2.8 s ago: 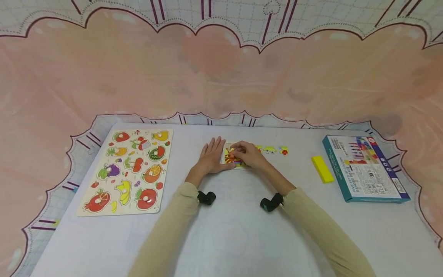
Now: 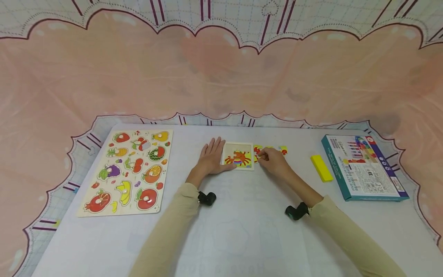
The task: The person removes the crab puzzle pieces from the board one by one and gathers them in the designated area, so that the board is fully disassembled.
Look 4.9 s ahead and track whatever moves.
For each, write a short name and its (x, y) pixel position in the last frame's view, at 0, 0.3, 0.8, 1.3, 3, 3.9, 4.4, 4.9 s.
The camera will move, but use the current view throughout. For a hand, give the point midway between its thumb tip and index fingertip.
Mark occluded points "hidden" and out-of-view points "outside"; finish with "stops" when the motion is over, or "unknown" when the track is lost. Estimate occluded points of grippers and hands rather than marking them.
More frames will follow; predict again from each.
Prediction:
right hand: (254, 158) (253, 155) (241, 154) (233, 153) stops

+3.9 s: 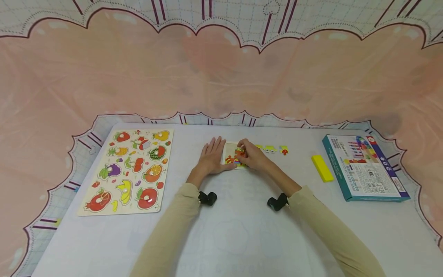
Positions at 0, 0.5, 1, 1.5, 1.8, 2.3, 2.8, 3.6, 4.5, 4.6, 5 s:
orange crab body puzzle piece: (239, 153) (239, 153) (239, 153) (239, 153) (239, 152) (250, 151) (272, 156) (270, 158) stops
right hand: (232, 152) (233, 152) (233, 153) (234, 151) (234, 150) (244, 147) (266, 155) stops

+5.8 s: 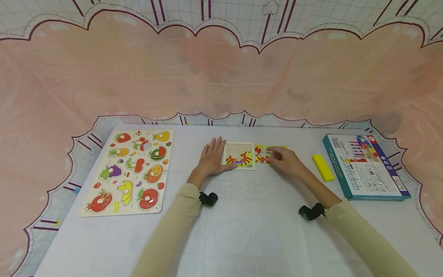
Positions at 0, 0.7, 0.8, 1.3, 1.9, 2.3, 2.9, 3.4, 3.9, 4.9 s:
right hand: (262, 155) (248, 154) (247, 154) (243, 154) (241, 156) (241, 156) (242, 155) (242, 155) (242, 155) (251, 151)

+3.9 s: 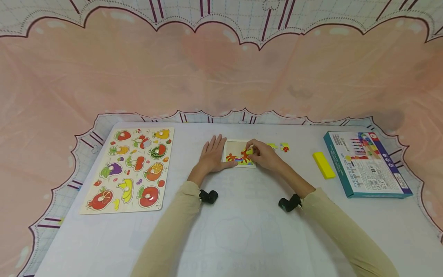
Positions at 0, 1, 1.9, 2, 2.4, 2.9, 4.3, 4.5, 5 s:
orange and yellow crab side puzzle piece: (248, 152) (255, 150) (283, 156) stops
right hand: (242, 153) (251, 149) (278, 156) (279, 157) (278, 157) (278, 157) (228, 157) stops

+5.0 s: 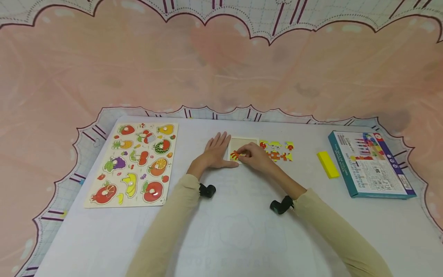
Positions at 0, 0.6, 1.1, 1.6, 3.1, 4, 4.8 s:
striped crab legs corner puzzle piece: (235, 155) (235, 155) (235, 155) (236, 155) (237, 153) (267, 164) (265, 166)
right hand: (233, 156) (233, 155) (233, 155) (234, 155) (234, 151) (263, 163) (263, 165)

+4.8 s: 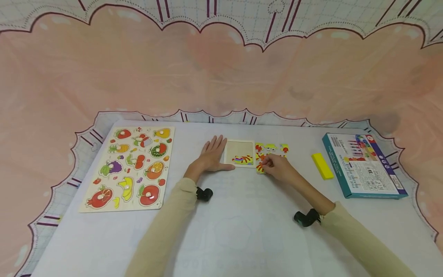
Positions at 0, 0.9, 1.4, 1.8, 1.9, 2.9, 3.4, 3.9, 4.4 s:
right hand: (258, 167) (257, 161) (244, 159) (238, 158) stops

